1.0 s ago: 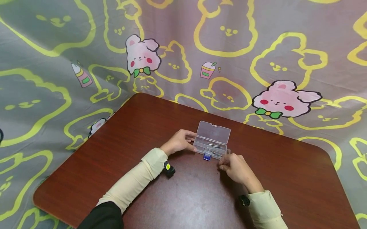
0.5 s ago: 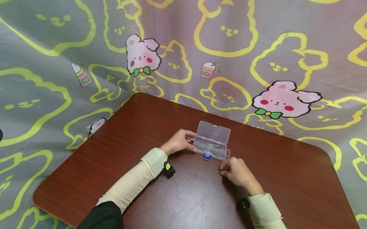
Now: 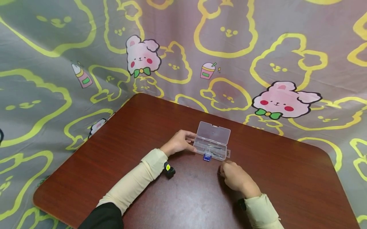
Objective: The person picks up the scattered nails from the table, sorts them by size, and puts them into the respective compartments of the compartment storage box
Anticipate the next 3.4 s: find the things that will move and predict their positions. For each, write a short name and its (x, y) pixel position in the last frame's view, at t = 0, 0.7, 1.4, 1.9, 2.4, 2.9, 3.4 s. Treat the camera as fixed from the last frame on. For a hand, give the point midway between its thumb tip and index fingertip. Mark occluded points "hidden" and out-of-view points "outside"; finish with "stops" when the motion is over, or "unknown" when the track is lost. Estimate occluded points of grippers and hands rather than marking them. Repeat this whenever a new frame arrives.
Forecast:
small metal nail: (218, 166) (216, 158) (210, 149) (208, 147) hidden hidden hidden
right hand: (225, 175) (219, 160) (214, 152) (212, 149) (209, 148) (209, 147) (206, 147)

